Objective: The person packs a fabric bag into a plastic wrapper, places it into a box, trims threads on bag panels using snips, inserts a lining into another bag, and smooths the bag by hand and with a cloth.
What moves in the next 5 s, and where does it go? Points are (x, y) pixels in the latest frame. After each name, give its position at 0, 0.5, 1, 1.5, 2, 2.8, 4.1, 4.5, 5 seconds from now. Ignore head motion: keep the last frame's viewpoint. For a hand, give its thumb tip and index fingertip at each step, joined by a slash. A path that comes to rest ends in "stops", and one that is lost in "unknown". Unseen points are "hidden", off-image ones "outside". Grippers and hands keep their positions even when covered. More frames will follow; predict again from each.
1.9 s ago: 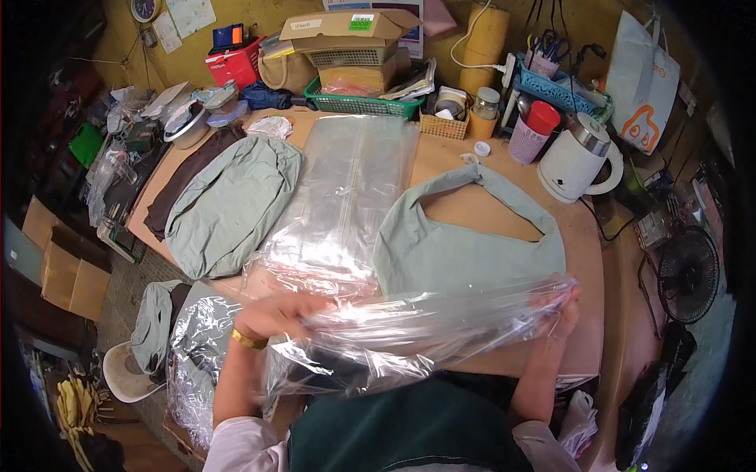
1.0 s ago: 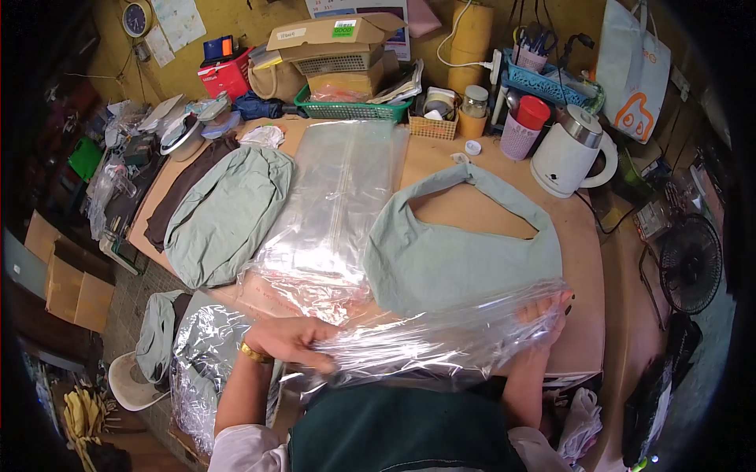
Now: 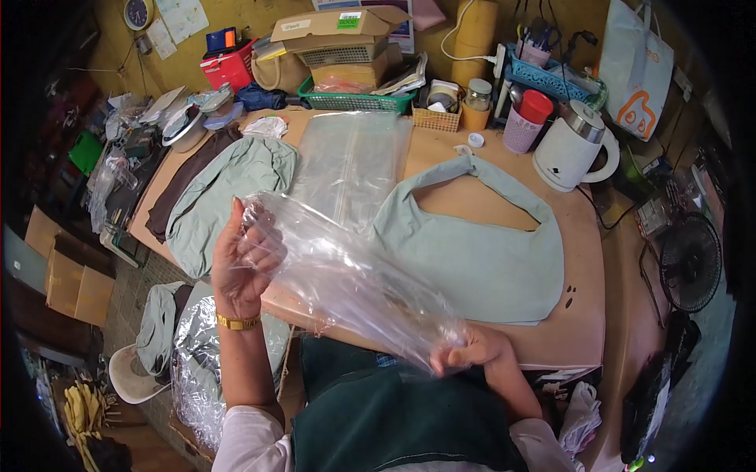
clear plastic wrapper: (352, 283) (393, 314) (456, 323) (475, 178) (460, 204) (474, 200) (301, 233) (325, 224) (415, 142)
pale green fabric shoulder bag: (470, 254) (470, 254) (470, 254) (471, 256) (476, 260) (481, 273) (446, 286) (480, 303) (475, 232)
left hand: (231, 200)/(250, 208) (276, 270)/(285, 274) (297, 344)/(317, 307) (420, 268)/(402, 233) (376, 270)/(383, 250) (408, 252)/(400, 223) (188, 249)/(211, 260) (240, 264)/(251, 216) (373, 191)/(442, 134)
right hand: (476, 349)/(454, 362) (541, 341)/(509, 348) (579, 361)/(550, 327) (491, 282)/(494, 257) (543, 314)/(547, 308) (494, 332)/(511, 293) (402, 256)/(407, 246) (457, 286)/(449, 258) (499, 234)/(505, 212)

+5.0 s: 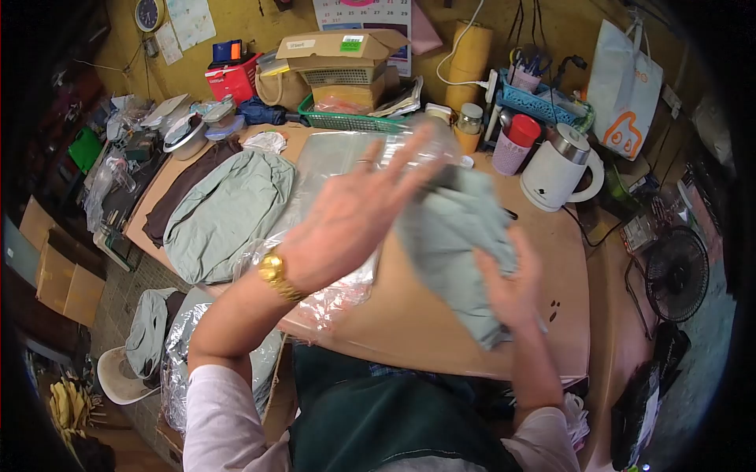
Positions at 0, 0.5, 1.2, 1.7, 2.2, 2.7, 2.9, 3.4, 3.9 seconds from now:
clear plastic wrapper: (408, 165) (447, 213) (544, 229) (437, 263) (438, 281) (421, 256) (423, 290) (453, 281) (541, 316)
pale green fabric shoulder bag: (461, 248) (439, 188) (540, 217) (438, 293) (437, 281) (430, 251) (416, 283) (444, 297) (519, 328)
left hand: (369, 207)/(432, 159) (397, 253)/(404, 231) (453, 368)/(448, 367) (407, 329)/(400, 301) (372, 385)/(373, 350) (442, 269)/(452, 218) (490, 202)/(475, 171) (528, 300)/(519, 297) (503, 394)/(513, 339)
right hand: (482, 249)/(487, 229) (460, 182)/(476, 170) (570, 204)/(579, 182) (418, 292)/(405, 266) (444, 284)/(442, 258) (408, 251)/(404, 224) (387, 281)/(381, 252) (390, 313)/(379, 271) (485, 331)/(483, 295)

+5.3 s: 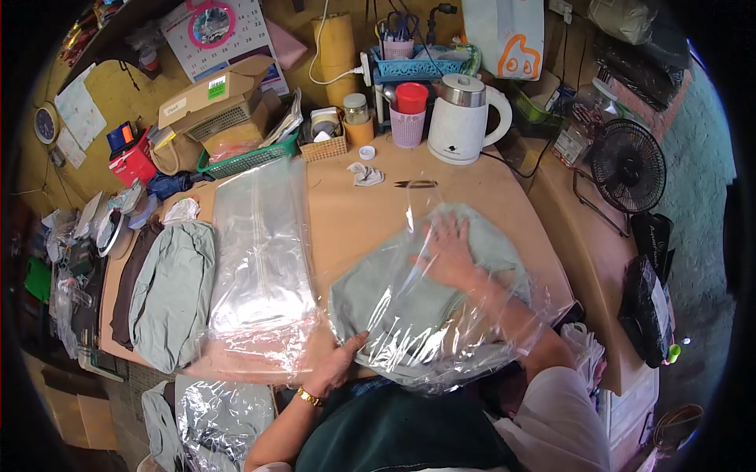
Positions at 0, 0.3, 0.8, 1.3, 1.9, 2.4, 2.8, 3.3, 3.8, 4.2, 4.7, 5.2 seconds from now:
clear plastic wrapper: (437, 301) (432, 300) (436, 275) (418, 291) (423, 294) (382, 305) (326, 256) (350, 287) (343, 297) (332, 298) (350, 282) (362, 283)
pale green fabric shoulder bag: (419, 295) (415, 292) (414, 270) (400, 289) (406, 295) (358, 301) (299, 258) (286, 303) (295, 305) (281, 302) (319, 289) (330, 292)
black thread snips: (415, 184) (415, 184) (414, 182) (390, 169) stops
left hand: (366, 334)/(363, 321) (373, 349)/(372, 338) (376, 324)/(383, 335) (342, 343)/(351, 341) (343, 319)/(350, 313) (316, 366)/(323, 385) (254, 302)/(265, 304) (229, 381)/(232, 387) (312, 321)/(283, 284) (443, 250)/(441, 237) (275, 190)/(273, 189) (276, 207)/(268, 211)
right hand: (407, 273)/(407, 239) (396, 253)/(400, 218) (413, 211)/(429, 186) (377, 262)/(377, 222) (395, 262)/(398, 221) (388, 306)/(368, 280) (397, 256)/(396, 251) (480, 296)/(476, 290) (502, 316)/(495, 313) (375, 284)/(365, 277) (309, 280)/(297, 244) (317, 283)/(305, 245)

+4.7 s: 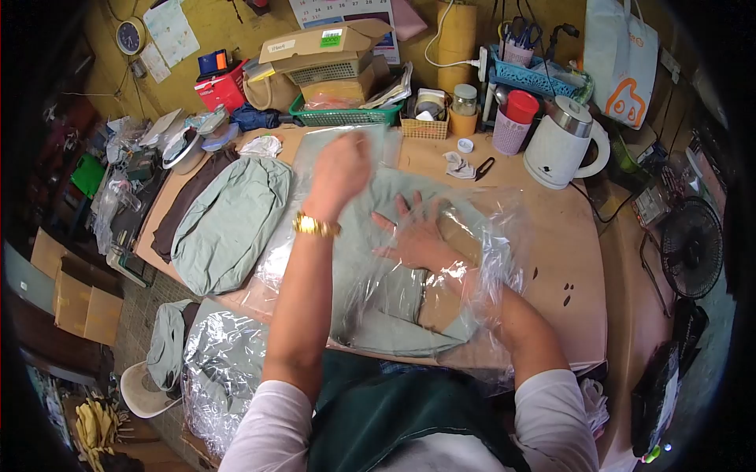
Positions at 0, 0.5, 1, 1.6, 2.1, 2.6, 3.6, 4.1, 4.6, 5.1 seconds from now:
clear plastic wrapper: (419, 265) (427, 270) (443, 278) (454, 276) (470, 250) (457, 258) (408, 72) (381, 206) (390, 281) (360, 277)
pale green fabric shoulder bag: (384, 262) (393, 268) (401, 272) (399, 266) (411, 256) (409, 262) (383, 114) (314, 232) (344, 288) (305, 277)
left hand: (379, 154)/(374, 152) (365, 170)/(355, 171) (417, 221)/(411, 191) (411, 222)/(404, 190) (407, 230)/(403, 197) (387, 200)/(379, 179) (217, 259)/(223, 229) (240, 272)/(232, 250) (333, 226)/(321, 207) (482, 268)/(486, 216)
right hand: (377, 251)/(377, 212) (384, 256)/(384, 216) (392, 343)/(376, 307) (523, 343)/(520, 336) (371, 338)/(371, 285) (546, 245)/(578, 247) outside (581, 102)/(583, 93) (520, 262)/(529, 265) (500, 243)/(492, 250)

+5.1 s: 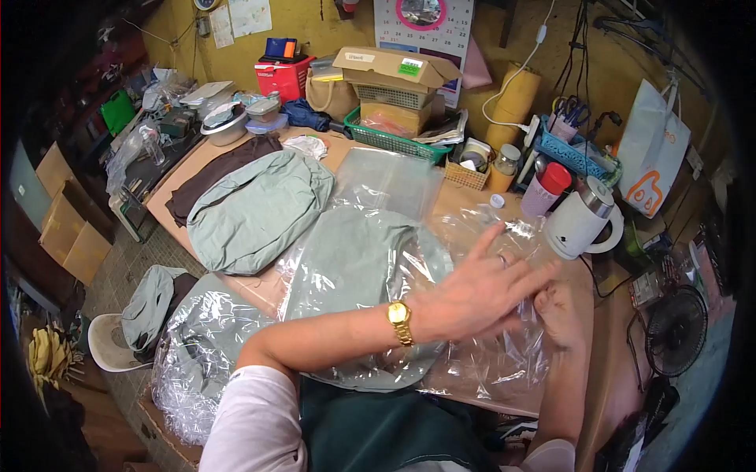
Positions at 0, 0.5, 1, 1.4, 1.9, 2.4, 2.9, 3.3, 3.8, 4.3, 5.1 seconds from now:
clear plastic wrapper: (408, 295) (405, 289) (406, 281) (407, 280) (417, 282) (421, 280) (381, 289) (380, 288) (371, 290) stops
pale green fabric shoulder bag: (354, 283) (368, 298) (368, 298) (365, 303) (368, 304) (371, 301) (357, 282) (355, 281) (345, 284) stops
left hand: (516, 308)/(532, 267) (334, 192)/(316, 173) (312, 173)/(289, 156) (264, 198)/(261, 165) (323, 141)/(298, 122) (344, 110)/(349, 93) (466, 289)/(482, 230) (454, 313)/(469, 310) (447, 306)/(459, 301) (444, 335)/(442, 329) (448, 327)/(452, 311)
right hand: (533, 291)/(520, 297) (549, 305)/(552, 301) (556, 280)/(559, 281) (561, 278)/(569, 273) (601, 279)/(588, 281) (602, 269)/(592, 266) (474, 273)/(481, 271) (496, 281)/(499, 274) (474, 293)/(461, 268) (506, 288)/(502, 276) (459, 313)/(460, 308)

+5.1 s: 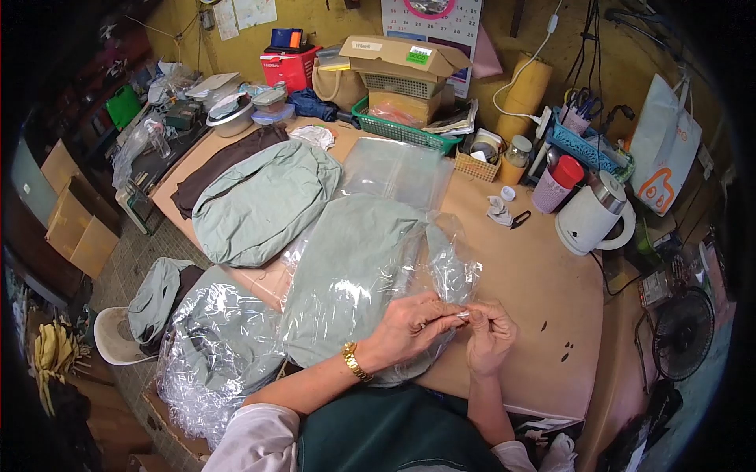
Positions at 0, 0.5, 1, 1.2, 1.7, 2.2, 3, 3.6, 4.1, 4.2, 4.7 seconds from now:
clear plastic wrapper: (376, 283) (375, 283) (377, 282) (377, 282) (379, 283) (384, 284) (454, 296) (447, 299) (444, 294) stops
pale green fabric shoulder bag: (351, 277) (349, 280) (352, 280) (352, 278) (351, 279) (352, 279) (502, 311) (503, 309) (499, 305) stops
left hand: (456, 324)/(461, 307) (448, 318)/(451, 309) (449, 330)/(458, 316) (450, 333)/(450, 309) (458, 338)/(471, 324) (472, 321)/(471, 287) (337, 235)/(339, 227) (333, 206)/(339, 213) (385, 283)/(385, 290) (385, 270)/(390, 272) (315, 277)/(311, 277)
right hand: (469, 310)/(469, 305) (456, 313)/(461, 316) (463, 318)/(464, 314) (469, 318)/(466, 317) (472, 327)/(471, 326) (504, 309)/(505, 315) (566, 335)/(575, 317) (507, 255)/(520, 242) stops

